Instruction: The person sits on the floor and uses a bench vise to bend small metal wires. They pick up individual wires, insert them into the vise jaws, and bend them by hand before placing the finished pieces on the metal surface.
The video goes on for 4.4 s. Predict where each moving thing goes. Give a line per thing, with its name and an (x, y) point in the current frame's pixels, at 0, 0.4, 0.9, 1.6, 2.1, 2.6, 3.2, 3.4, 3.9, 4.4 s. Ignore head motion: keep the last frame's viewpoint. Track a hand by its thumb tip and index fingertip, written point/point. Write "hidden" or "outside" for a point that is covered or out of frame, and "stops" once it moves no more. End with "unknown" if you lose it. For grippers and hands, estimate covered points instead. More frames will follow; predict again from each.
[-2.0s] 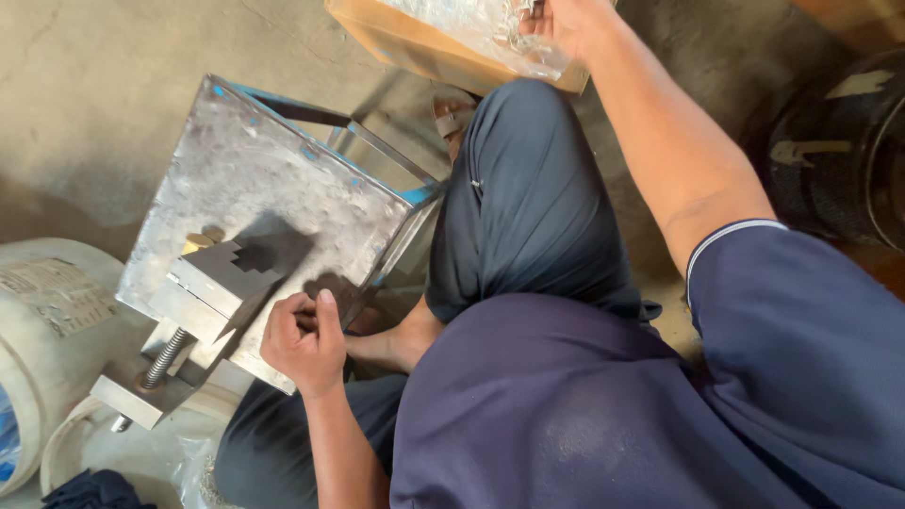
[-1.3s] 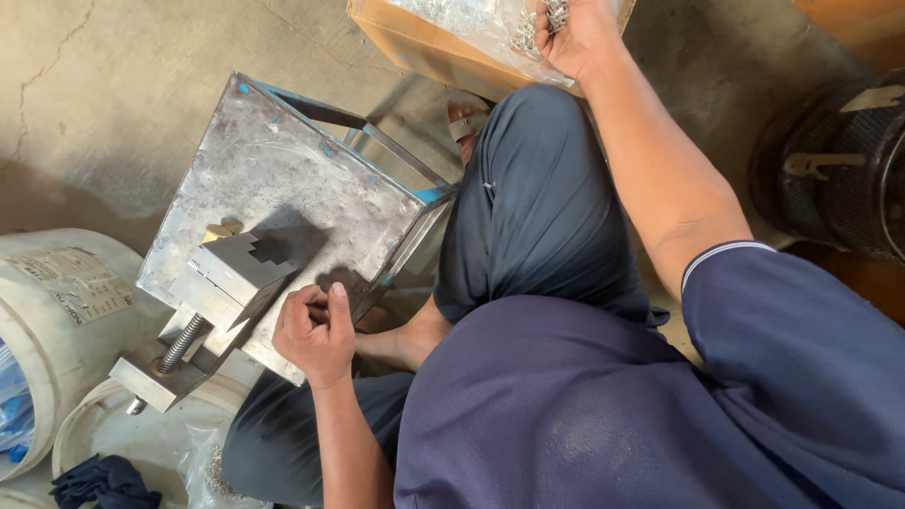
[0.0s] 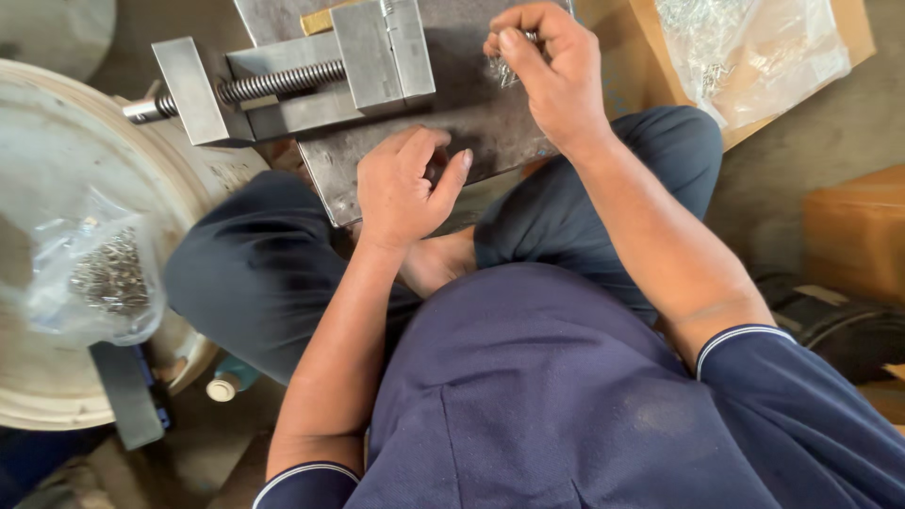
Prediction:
handful of small metal wires: (505, 65) (472, 96) stops
small bunch of a few metal wires: hidden hidden hidden (447, 172) (442, 170) (442, 170) (435, 168) (433, 168) (427, 166) (426, 161)
single small metal wire: hidden hidden hidden hidden hidden (457, 176) (461, 154) (453, 134) (421, 38) hidden
left hand: (465, 155)/(446, 145) (462, 164)/(448, 158) (428, 158)/(461, 126) (372, 146)/(454, 125) (356, 151)/(451, 114) (400, 142)/(463, 123) (445, 145)/(461, 165) (424, 141)/(453, 154) (366, 140)/(436, 134) (354, 145)/(437, 122)
right hand: (507, 31)/(501, 30) (581, 64)/(515, 41) (523, 84)/(515, 68) (470, 156)/(455, 141) (462, 178)/(461, 169) (468, 174)/(469, 166) (462, 161)/(462, 144) (462, 125)/(465, 117) (443, 33)/(434, 31) (460, 177)/(452, 173)

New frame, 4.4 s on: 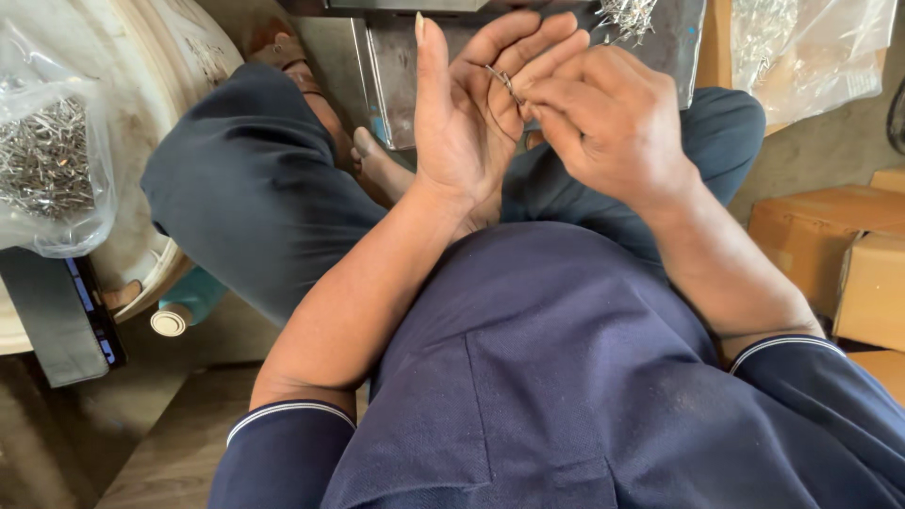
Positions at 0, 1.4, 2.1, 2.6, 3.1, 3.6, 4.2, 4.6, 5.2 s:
single small metal wire: hidden hidden (529, 92) (543, 71) outside hidden hidden hidden hidden
left hand: (415, 33)/(530, 33) (432, 44)/(525, 20) (465, 45)/(529, 27) (523, 59)/(533, 85) (453, 34)/(520, 53) (431, 29)/(534, 27) (415, 36)/(540, 15) (475, 36)/(539, 26) (507, 44)/(535, 65)
right hand: (539, 108)/(538, 100) (531, 94)/(536, 84) (540, 86)/(558, 89) (548, 72)/(561, 60) outside outside (531, 101)/(533, 89) (547, 94)/(559, 92) (581, 22)/(595, 19)

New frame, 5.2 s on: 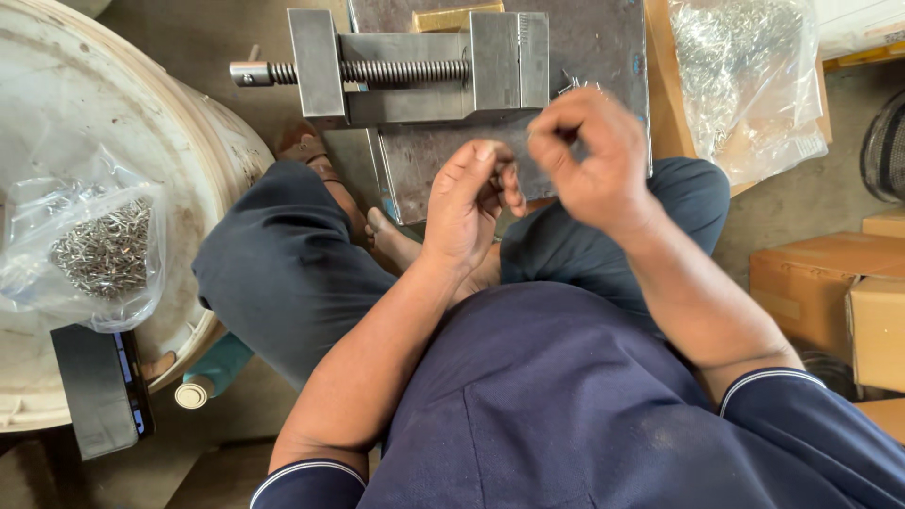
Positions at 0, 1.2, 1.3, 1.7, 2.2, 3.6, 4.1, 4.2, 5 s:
single small metal wire: hidden hidden hidden (520, 150) (531, 152) (532, 52) hidden hidden hidden
left hand: (481, 147)/(505, 160) (420, 148)/(508, 124) (423, 143)/(511, 128) (508, 161)/(531, 161) (528, 172)/(538, 177) (449, 144)/(500, 147) (406, 141)/(504, 127) (404, 148)/(504, 128) (478, 163)/(519, 134)
right hand: (536, 131)/(545, 129) (499, 184)/(499, 174) (502, 175)/(506, 174) (523, 146)/(530, 142) (536, 146)/(541, 144) (548, 52)/(551, 50) (511, 177)/(514, 172) (498, 185)/(504, 175) (522, 192)/(531, 182)

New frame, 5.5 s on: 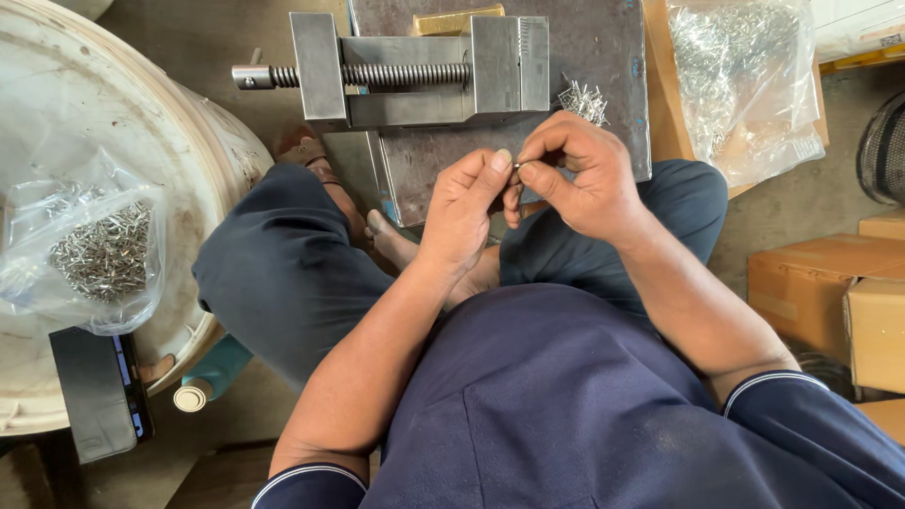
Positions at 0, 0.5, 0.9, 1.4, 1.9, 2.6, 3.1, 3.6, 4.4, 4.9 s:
single small metal wire: (516, 165) (526, 57) (528, 60) (525, 59) (527, 53) (527, 48) hidden hidden hidden hidden
single small metal wire: hidden hidden hidden hidden hidden hidden hidden (555, 133) (540, 156) (539, 158)
left hand: (499, 155)/(514, 183) (502, 158)/(511, 165) (507, 158)/(514, 161) (509, 160)/(515, 161) (512, 163)/(517, 166) (513, 165)/(516, 166) (514, 161)/(516, 165) (515, 163)/(515, 157) (507, 161)/(510, 157) (516, 158)/(518, 148)
right hand: (525, 166)/(530, 163) (543, 56)/(554, 60) (547, 62)/(555, 63) (542, 57)/(550, 58) (544, 48)/(552, 51) (546, 44)/(553, 43) (551, 54)/(556, 50) (572, 149)/(576, 140) (551, 161)/(549, 148) (539, 153)/(545, 152)

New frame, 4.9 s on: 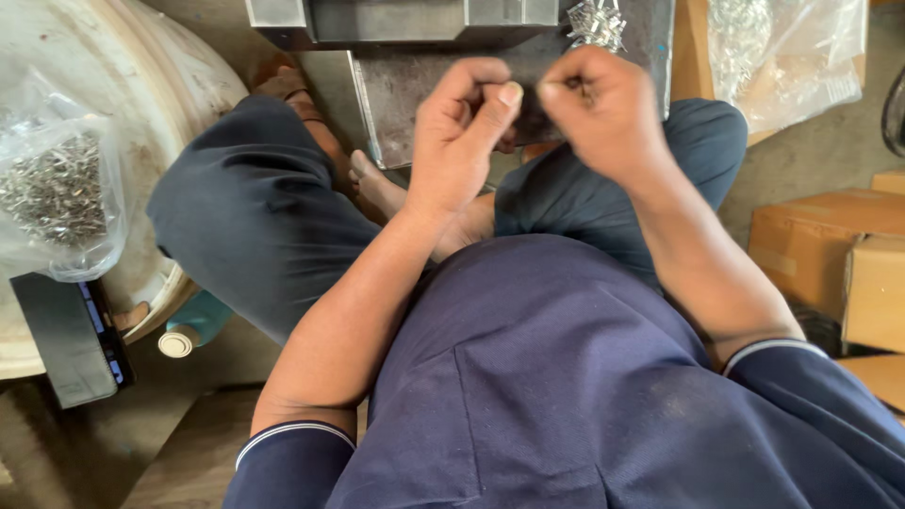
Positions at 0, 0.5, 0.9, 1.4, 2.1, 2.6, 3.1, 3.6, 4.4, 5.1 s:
single small metal wire: (539, 88) (537, 90) (559, 17) outside hidden hidden hidden hidden hidden hidden
single small metal wire: hidden hidden hidden hidden hidden hidden (592, 56) (573, 72) (545, 42) outside
left hand: (511, 86)/(515, 73) (525, 103)/(526, 121) (514, 98)/(520, 102) (526, 108)/(524, 98) (512, 102)/(511, 87) (513, 98)/(515, 83) (516, 100)/(516, 82) (523, 106)/(522, 78) (499, 89)/(514, 101) (516, 101)/(519, 101)
right hand: (540, 82)/(546, 81) (556, 87)/(549, 84) (571, 8)/(581, 10) outside (611, 37)/(611, 37) (564, 89)/(565, 73) (600, 69)/(604, 58) (578, 75)/(578, 75) (551, 39)/(565, 35) outside

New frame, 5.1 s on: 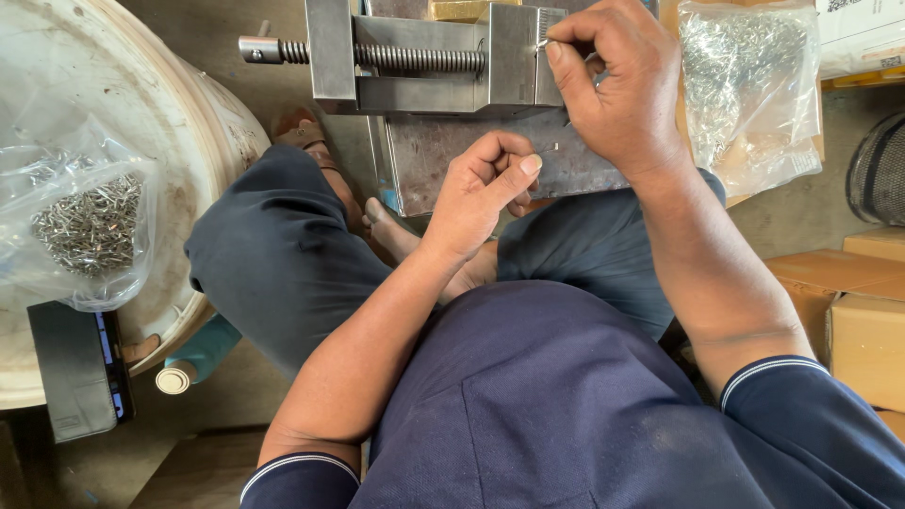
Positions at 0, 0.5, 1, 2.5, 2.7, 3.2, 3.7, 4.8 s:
handful of small metal wires: (595, 103) (595, 103) (595, 103) (595, 103) (595, 103) (595, 103) (595, 103) (649, 102)
single small metal wire: (554, 147) (554, 147) (555, 150) (552, 53) (554, 50) hidden hidden hidden
left hand: (531, 162)/(532, 162) (522, 154)/(525, 149) (526, 156)/(528, 149) (540, 171)/(540, 170) (543, 172)/(542, 170) (546, 172)/(546, 169) (538, 173)/(537, 162) (564, 178)/(560, 164)
right hand: (560, 44)/(562, 43) (576, 142)/(582, 135) (564, 145)/(570, 140) (571, 47)/(578, 51) (568, 47)/(577, 50) (571, 51)/(572, 43) (636, 106)/(638, 98) (622, 128)/(635, 108)

